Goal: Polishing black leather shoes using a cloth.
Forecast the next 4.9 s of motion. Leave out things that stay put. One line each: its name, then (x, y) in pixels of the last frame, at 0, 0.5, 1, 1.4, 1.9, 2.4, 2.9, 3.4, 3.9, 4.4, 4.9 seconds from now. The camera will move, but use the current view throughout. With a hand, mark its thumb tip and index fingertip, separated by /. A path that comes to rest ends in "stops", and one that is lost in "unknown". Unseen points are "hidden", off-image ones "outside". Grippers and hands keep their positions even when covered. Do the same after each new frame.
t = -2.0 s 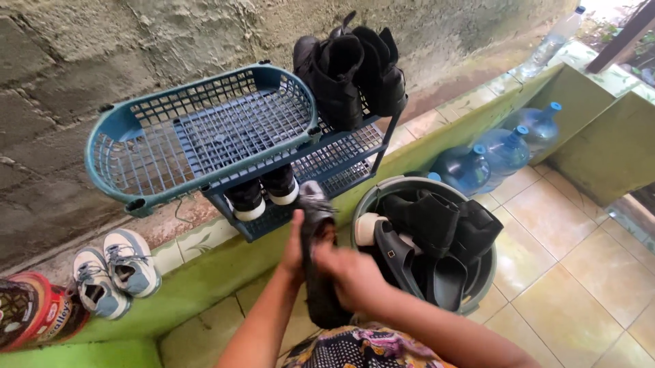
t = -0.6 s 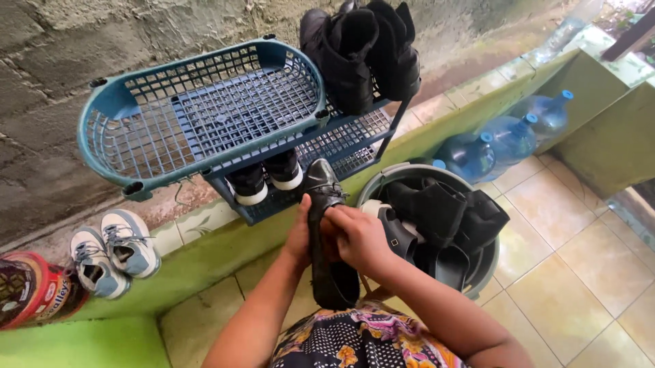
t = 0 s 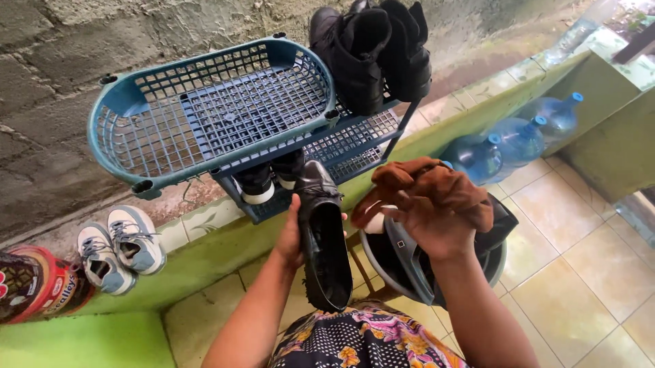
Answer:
black leather flat shoe: (323, 235) (342, 250) (341, 252) (341, 257) (341, 264) (351, 257) (343, 249) (346, 218) (344, 220) (360, 194) (344, 215)
brown cloth: (430, 186) (380, 176) (375, 192) (360, 207) (356, 217) (384, 181) (395, 193) (377, 227) (380, 215) (336, 239) (368, 186)
left hand: (291, 195)/(336, 199) (340, 216)/(351, 213) (351, 221)/(351, 207) (348, 218)/(350, 207) (345, 223)/(352, 217) (349, 223)/(357, 230) (338, 222)/(350, 221) (350, 237)/(338, 188) (321, 207)/(335, 200) (335, 208)/(355, 225) (333, 223)/(343, 202)
right hand: (450, 176)/(415, 178) (378, 177)/(379, 162) (377, 189)/(379, 162) (361, 208)/(364, 190) (353, 220)/(361, 204) (375, 193)/(378, 173) (392, 204)/(389, 178) (372, 203)/(363, 191) (360, 230)/(371, 194) (342, 259)/(325, 244) (362, 213)/(354, 189)

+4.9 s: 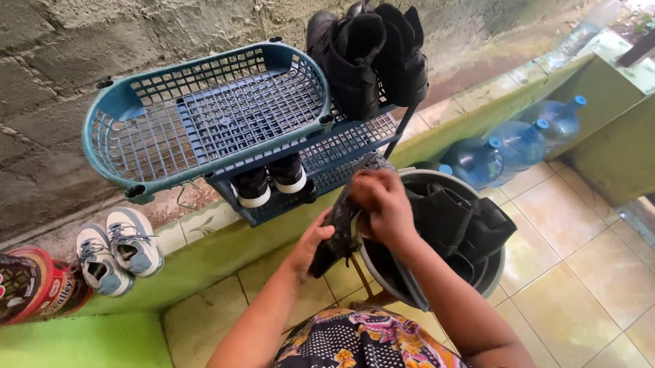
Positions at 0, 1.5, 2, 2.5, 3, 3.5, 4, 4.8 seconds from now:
black leather flat shoe: (341, 220) (336, 229) (344, 221) (344, 211) (336, 243) (328, 237) (338, 230) (340, 226)
brown cloth: (365, 191) (354, 202) (390, 175) (382, 198) (341, 225) (340, 221) (363, 206) (369, 208)
left hand: (330, 227)/(340, 207) (336, 255)/(338, 217) (336, 254)/(342, 220) (348, 262)/(332, 211) (348, 230)/(334, 199) (345, 235)/(333, 202) (351, 240)/(338, 207) (346, 238)/(337, 205)
right hand: (358, 217)/(350, 194) (357, 195)/(355, 182) (383, 190)/(379, 170) (371, 202)/(379, 171) (349, 226)/(345, 203) (340, 233)/(333, 209) (358, 211)/(356, 188) (370, 211)/(367, 190)

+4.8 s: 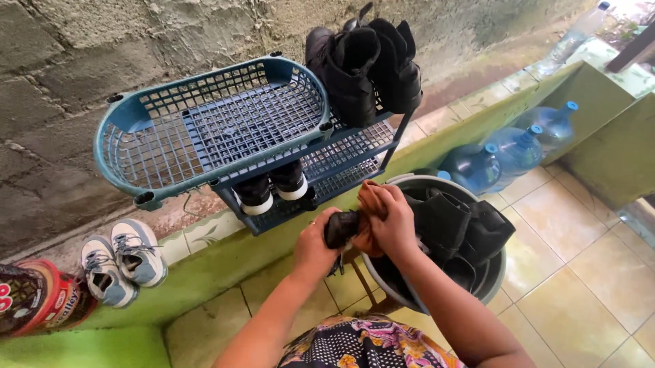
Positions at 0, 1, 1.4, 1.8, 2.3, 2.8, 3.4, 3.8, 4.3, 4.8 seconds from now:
black leather flat shoe: (341, 231) (336, 242) (342, 241) (340, 243) (339, 233) (353, 202) (355, 221) (355, 222) (350, 216) (346, 235)
brown cloth: (368, 213) (353, 233) (363, 233) (366, 230) (373, 233) (368, 254) (371, 215) (402, 195) (383, 185) (357, 214)
left hand: (347, 243)/(337, 210) (344, 243)/(341, 220) (340, 246)/(339, 203) (334, 243)/(334, 205) (342, 242)/(338, 204) (339, 216)/(356, 225) (330, 223)/(347, 222) (340, 229)/(348, 231) (347, 247)/(347, 234) (350, 253)/(346, 229)
right hand: (369, 215)/(365, 195) (352, 232)/(343, 216) (364, 231)/(354, 211) (371, 229)/(358, 207) (367, 223)/(360, 206) (355, 262)/(356, 237) (368, 215)/(369, 197) (403, 192)/(405, 183) (370, 203)/(371, 188) (358, 211)/(352, 198)

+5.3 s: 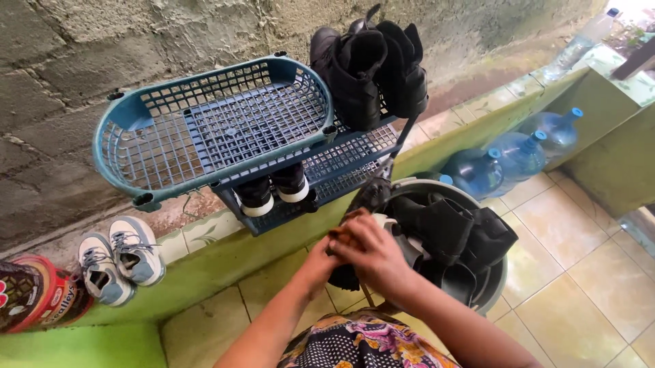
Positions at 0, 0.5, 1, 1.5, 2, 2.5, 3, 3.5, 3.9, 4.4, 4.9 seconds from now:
black leather flat shoe: (360, 213) (350, 231) (354, 217) (349, 214) (346, 217) (349, 222) (350, 219) (345, 214) stops
brown cloth: (348, 227) (370, 204) (396, 182) (388, 194) (363, 233) (364, 214) (364, 202) (360, 222) (356, 242) (353, 248) (363, 213)
left hand: (350, 249)/(351, 232) (350, 253)/(353, 237) (346, 242)/(354, 242) (327, 226)/(354, 232) (328, 234)/(350, 232) (334, 240)/(350, 243) (337, 238)/(352, 238) (328, 230)/(350, 235) (330, 228)/(351, 233) (321, 227)/(343, 224) (330, 231)/(349, 234)
right hand: (355, 254)/(332, 241) (361, 224)/(352, 211) (390, 193)/(389, 178) (385, 205)/(400, 187) (351, 257)/(357, 219) (354, 234)/(356, 213) (362, 221)/(361, 215) (357, 248)/(350, 227) (357, 245)/(352, 237) (356, 250)/(347, 227) (362, 222)/(361, 210)

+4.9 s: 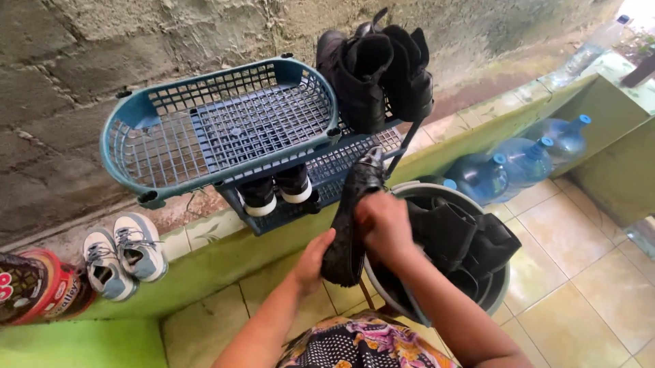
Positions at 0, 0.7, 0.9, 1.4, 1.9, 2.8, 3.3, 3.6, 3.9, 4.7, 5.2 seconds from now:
black leather flat shoe: (350, 217) (347, 224) (350, 225) (341, 223) (335, 221) (343, 233) (348, 240) (348, 243) (350, 245) (343, 245) (356, 237)
brown cloth: (364, 217) (358, 213) (366, 207) (355, 231) (355, 238) (374, 205) (392, 182) (410, 190) (382, 197) (366, 209) (402, 180)
left hand: (331, 234)/(350, 238) (333, 241)/(352, 245) (338, 242)/(355, 243) (327, 239)/(347, 245) (328, 239)/(347, 231) (352, 256)/(340, 224) (352, 264)/(337, 231) (347, 265)/(344, 243) (350, 266)/(349, 246) (343, 263)/(337, 224) (346, 270)/(342, 231)
right hand: (363, 226)/(362, 214) (356, 235)/(356, 217) (363, 223)/(364, 216) (353, 255)/(345, 229) (351, 269)/(337, 242) (381, 212)/(388, 195) (405, 185)/(406, 165) (403, 188)/(411, 174) (380, 205)/(381, 185) (369, 207)/(369, 188) (393, 177)/(399, 185)

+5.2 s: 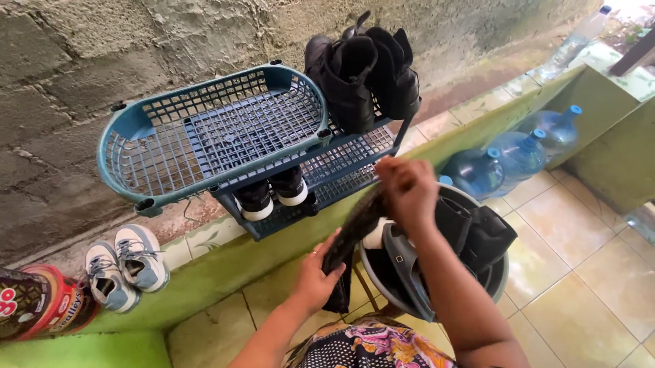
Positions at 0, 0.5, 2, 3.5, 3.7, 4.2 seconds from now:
black leather flat shoe: (351, 233) (343, 224) (343, 248) (333, 198) (331, 199) (325, 202)
brown cloth: (392, 174) (376, 238) (383, 224) (346, 188) (343, 203) (339, 203)
left hand: (343, 266)/(337, 228) (349, 261)/(329, 222) (334, 245)/(328, 216) (291, 240)/(292, 234) (294, 244)/(294, 237) (295, 250)/(295, 243)
right hand: (383, 172)/(389, 179) (379, 208)/(368, 209) (371, 215)/(374, 202) (340, 189)/(344, 187) (334, 178)/(339, 189) (332, 177)/(338, 179)

